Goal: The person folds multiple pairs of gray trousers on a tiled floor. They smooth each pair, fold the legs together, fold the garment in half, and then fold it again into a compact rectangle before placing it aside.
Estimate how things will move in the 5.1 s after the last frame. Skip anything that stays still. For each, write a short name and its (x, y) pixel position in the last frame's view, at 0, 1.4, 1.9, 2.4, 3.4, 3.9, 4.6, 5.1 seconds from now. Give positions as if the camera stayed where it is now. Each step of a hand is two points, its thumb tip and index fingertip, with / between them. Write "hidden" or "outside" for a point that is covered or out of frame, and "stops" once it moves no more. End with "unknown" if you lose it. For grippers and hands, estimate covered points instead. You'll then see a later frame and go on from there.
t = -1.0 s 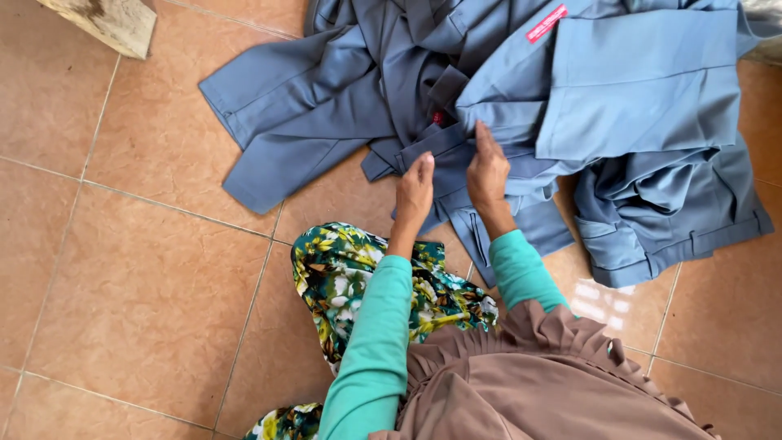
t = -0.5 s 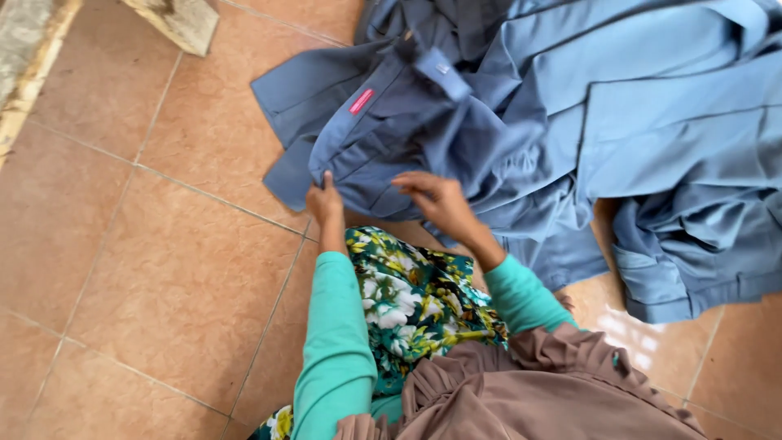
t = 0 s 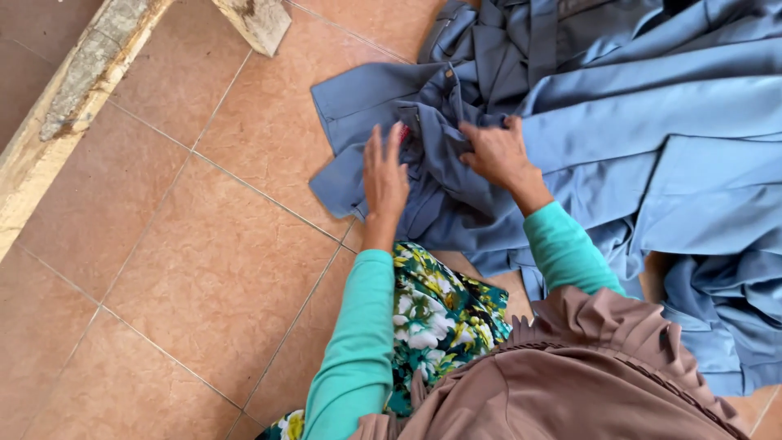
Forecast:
gray-blue trousers: (556, 134) (500, 155) (489, 170) (420, 111) (311, 227) (262, 290) (260, 306) (209, 371)
left hand: (402, 167)/(397, 127) (355, 192)/(339, 157) (342, 198)/(333, 164) (252, 124)/(258, 110) (201, 382)/(204, 381) outside (199, 418)/(221, 407) (218, 431)/(243, 428)
right hand: (459, 160)/(464, 140) (368, 161)/(361, 155) (477, 165)/(487, 156) unknown

